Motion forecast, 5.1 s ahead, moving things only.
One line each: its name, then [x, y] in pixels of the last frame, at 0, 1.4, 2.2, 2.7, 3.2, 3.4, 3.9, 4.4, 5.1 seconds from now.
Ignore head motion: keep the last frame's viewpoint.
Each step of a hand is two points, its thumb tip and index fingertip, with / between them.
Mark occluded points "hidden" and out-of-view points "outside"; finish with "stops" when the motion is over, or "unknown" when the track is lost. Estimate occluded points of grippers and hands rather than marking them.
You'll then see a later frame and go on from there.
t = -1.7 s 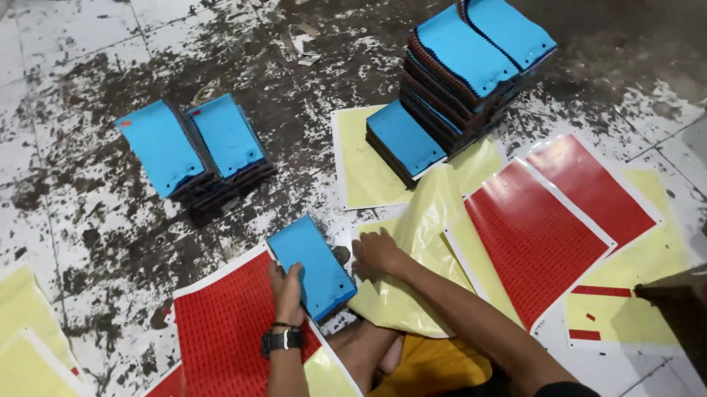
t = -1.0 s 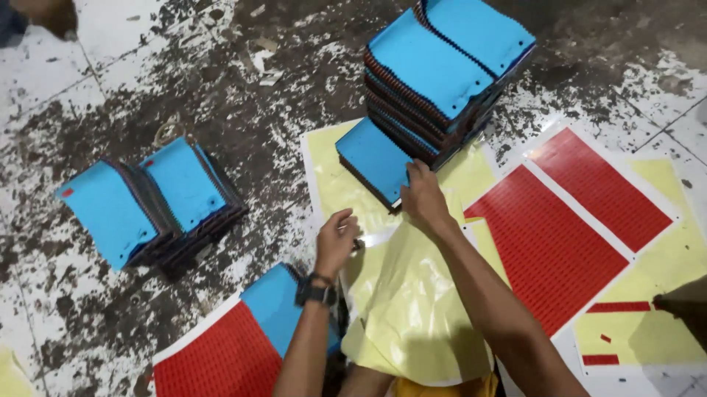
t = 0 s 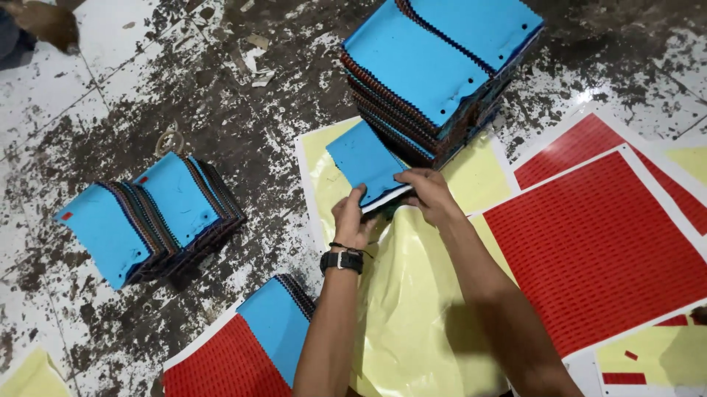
blue-topped fabric swatch bundle: [368, 163] [323, 301] [288, 330] [277, 337] [275, 340] [276, 345] [285, 339] [277, 338] [277, 338]
left hand: [364, 186]/[354, 198] [304, 396]/[285, 347] outside/[269, 366] outside/[248, 390] outside/[243, 386] outside/[250, 386] [252, 373]/[247, 361] [375, 253]/[362, 233] [368, 199]/[361, 205]
right hand: [395, 174]/[406, 172] [324, 236]/[319, 234] [257, 301]/[277, 277] [253, 301]/[272, 275] [255, 299]/[272, 273] [244, 311]/[258, 282] [257, 279]/[288, 261] [405, 197]/[411, 175] [392, 186]/[401, 205]

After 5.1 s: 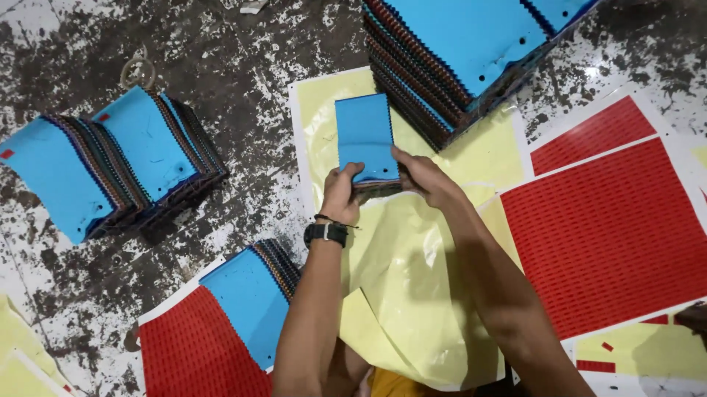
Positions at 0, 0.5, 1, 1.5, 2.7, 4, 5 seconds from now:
blue-topped fabric swatch bundle: [366, 139] [363, 174] [291, 285] [261, 315] [244, 320] [256, 312] [246, 313]
left hand: [362, 164]/[353, 169] [360, 193]/[335, 178] [270, 367]/[231, 297] [241, 388]/[218, 344] [222, 372]/[220, 342] [163, 302]/[189, 275] [405, 378]/[409, 345]
right hand: [390, 152]/[397, 173] [352, 138]/[354, 154] [289, 220]/[290, 208] [238, 272]/[257, 260] [205, 284]/[237, 247] [206, 271]/[249, 241] [488, 310]/[495, 280]

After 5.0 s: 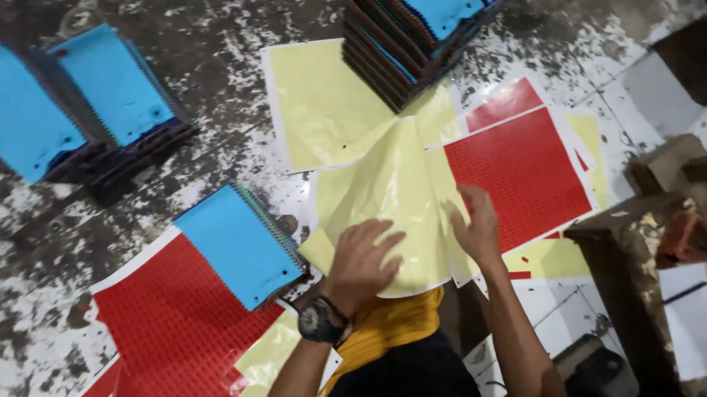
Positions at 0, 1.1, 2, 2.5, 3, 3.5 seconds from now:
red and yellow sticker sheet: [505, 187] [448, 197] [392, 183] [387, 177] stops
left hand: [399, 261]/[401, 234] [401, 261]/[392, 237] [364, 282]/[324, 236] [402, 244]/[388, 210] [399, 258]/[401, 245] [415, 266]/[411, 255]
right hand: [452, 216]/[457, 189] [393, 310]/[399, 275] [398, 249]/[421, 205] [404, 256]/[431, 219] [409, 262]/[423, 252] [424, 273]/[425, 264]

